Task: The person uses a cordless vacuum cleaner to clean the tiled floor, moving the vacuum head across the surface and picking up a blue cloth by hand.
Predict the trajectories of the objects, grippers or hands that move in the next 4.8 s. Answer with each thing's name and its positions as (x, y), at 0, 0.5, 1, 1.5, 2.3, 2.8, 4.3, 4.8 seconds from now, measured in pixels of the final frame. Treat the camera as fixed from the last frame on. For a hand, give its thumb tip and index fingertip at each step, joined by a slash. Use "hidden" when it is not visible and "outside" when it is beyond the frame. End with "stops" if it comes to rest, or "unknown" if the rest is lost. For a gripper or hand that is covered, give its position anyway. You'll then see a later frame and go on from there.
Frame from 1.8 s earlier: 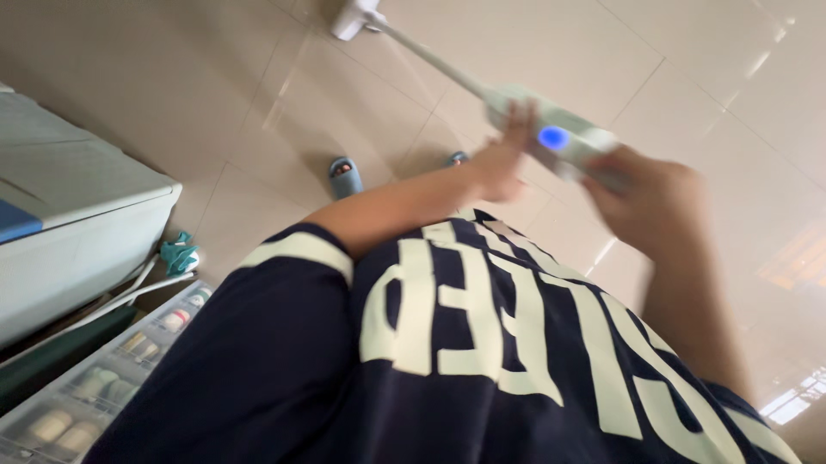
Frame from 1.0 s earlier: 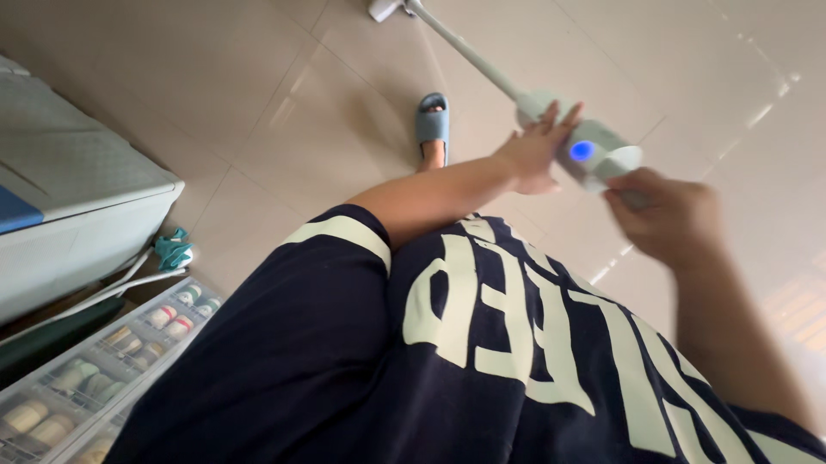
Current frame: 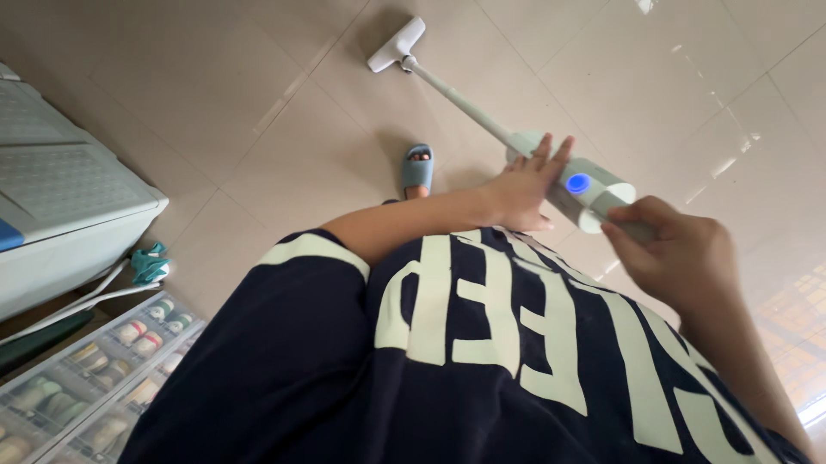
white cordless stick vacuum cleaner: (527, 147) (501, 106) (669, 218) (652, 209) (627, 168) (565, 114) outside outside
left hand: (549, 228)/(570, 136) (515, 162)/(513, 88) (648, 277)/(719, 229) (621, 281)/(683, 232) (644, 228)/(659, 177) (582, 176)/(585, 118) (336, 113)/(301, 64) outside
right hand: (609, 229)/(619, 216) (568, 177)/(571, 159) (764, 327)/(778, 320) (731, 303)/(736, 299) (697, 249)/(705, 238) (614, 188)/(620, 173) (360, 0)/outside outside

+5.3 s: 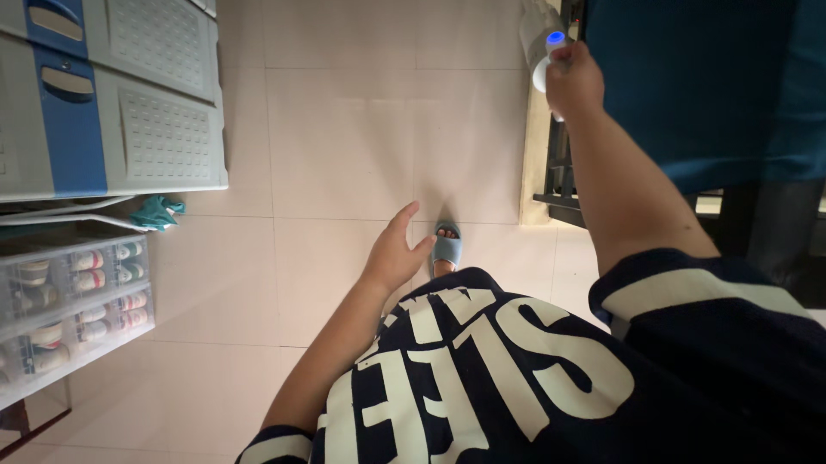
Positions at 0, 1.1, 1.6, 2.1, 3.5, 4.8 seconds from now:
white cordless stick vacuum cleaner: (541, 28) (537, 16) (540, 89) (535, 27) (512, 288) (519, 398)
left hand: (432, 239)/(414, 202) (425, 242)/(408, 207) (425, 240)/(409, 207) (429, 247)/(411, 215) (448, 339)/(452, 300) (512, 448)/(542, 400)
right hand: (556, 70)/(558, 59) (561, 29)/(557, 17) (559, 135)/(564, 128) (552, 19)/(551, 9) (519, 344)/(529, 328) outside

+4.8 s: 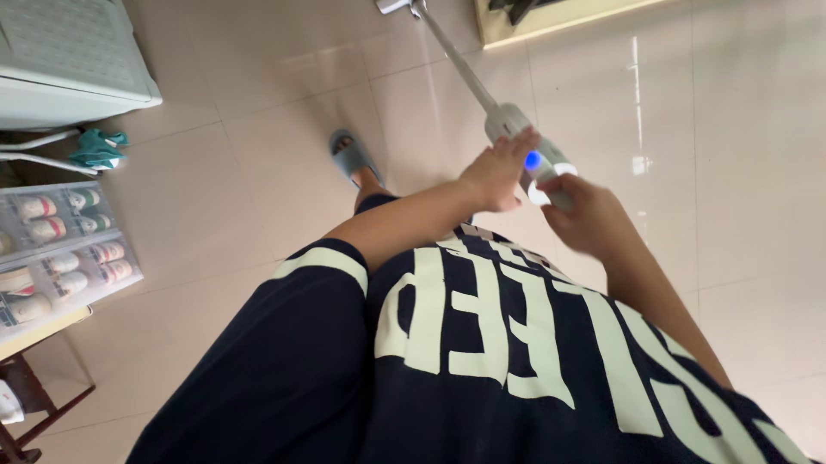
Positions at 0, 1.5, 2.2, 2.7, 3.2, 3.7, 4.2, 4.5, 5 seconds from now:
white cordless stick vacuum cleaner: (506, 124) outside outside outside outside outside outside outside outside
left hand: (517, 205)/(536, 133) outside outside outside outside outside outside outside outside
right hand: (546, 209)/(546, 189) outside outside outside outside outside outside outside outside

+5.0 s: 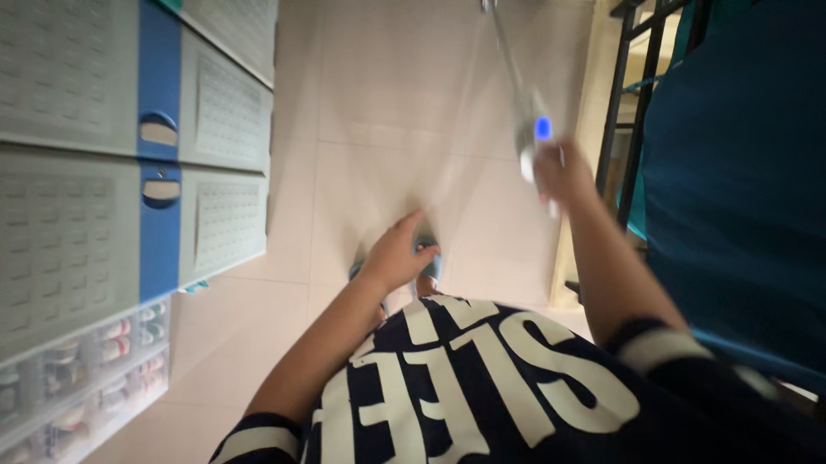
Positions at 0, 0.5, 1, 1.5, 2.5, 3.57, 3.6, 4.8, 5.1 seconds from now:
white cordless stick vacuum cleaner: (532, 116) (527, 55) (516, 148) (505, 44) (494, 26) (459, 48) (459, 71) (433, 124) (402, 27)
left hand: (435, 250)/(419, 210) (441, 242)/(424, 202) (440, 240)/(421, 200) (443, 244)/(424, 205) (427, 253)/(406, 215) (417, 239)/(393, 203) (417, 239)/(393, 203) (402, 238)/(377, 204) (406, 259)/(381, 227)
right hand: (535, 154)/(543, 146) (533, 89)/(540, 76) (520, 208)/(529, 199) (507, 79)/(510, 67) (500, 35)/(507, 25) (470, 82)/(479, 73) (470, 97)/(481, 89) (456, 170)/(463, 156) (415, 48)/(423, 35)

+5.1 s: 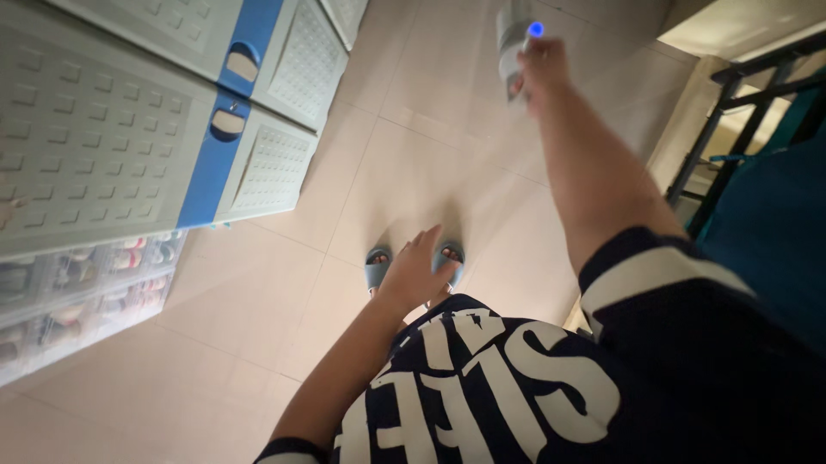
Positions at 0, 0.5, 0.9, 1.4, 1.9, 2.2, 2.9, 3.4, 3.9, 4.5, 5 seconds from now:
white cordless stick vacuum cleaner: (515, 28) (472, 152) (477, 16) (450, 102) (426, 47) (416, 37) (414, 86) (402, 172) (384, 102) (358, 164) (347, 197)
left hand: (454, 266)/(436, 225) (433, 255)/(414, 217) (425, 274)/(405, 239) (406, 265)/(384, 230) (393, 276)/(371, 243) (392, 268)/(369, 233) (406, 262)/(385, 218) (414, 288)/(382, 218) (397, 204)/(354, 161) (369, 244)/(343, 217) (351, 271)/(349, 271)
right hand: (520, 54)/(532, 43) (469, 212)/(481, 198) (485, 29)/(488, 24) (451, 149)/(463, 132) (425, 79)/(437, 62) (415, 70)/(422, 51) (408, 121)/(420, 101) (397, 229)/(405, 212) (376, 136)/(383, 119) (363, 236)/(349, 185) (346, 276)/(331, 212)

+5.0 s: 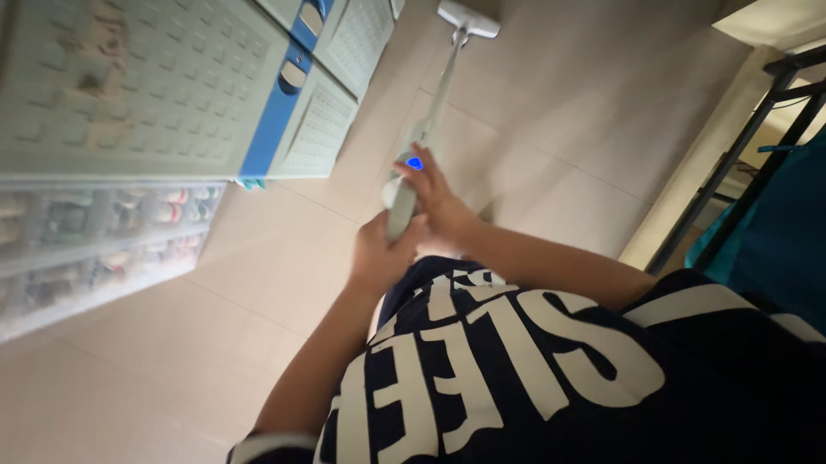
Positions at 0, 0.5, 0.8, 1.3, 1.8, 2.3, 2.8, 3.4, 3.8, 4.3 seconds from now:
white cordless stick vacuum cleaner: (416, 152) (329, 163) (321, 184) (357, 136) (307, 187) (319, 161) (408, 75) (358, 136) (436, 76) (387, 163)
left hand: (422, 221)/(414, 224) (333, 223)/(322, 230) (322, 259)/(315, 267) (356, 185)/(348, 199) (298, 259)/(296, 269) (297, 228)/(296, 238) (408, 118)/(397, 130) (341, 189)/(336, 209) (436, 115)/(425, 138) (379, 238)/(372, 240)
right hand: (403, 233)/(398, 167) (339, 220)/(335, 146) (339, 223)/(325, 170) (369, 165)/(360, 109) (337, 229)/(317, 173) (345, 198)/(324, 145) (418, 131)/(422, 62) (375, 179)/(363, 125) (444, 121)/(440, 57) (395, 221)/(390, 156)

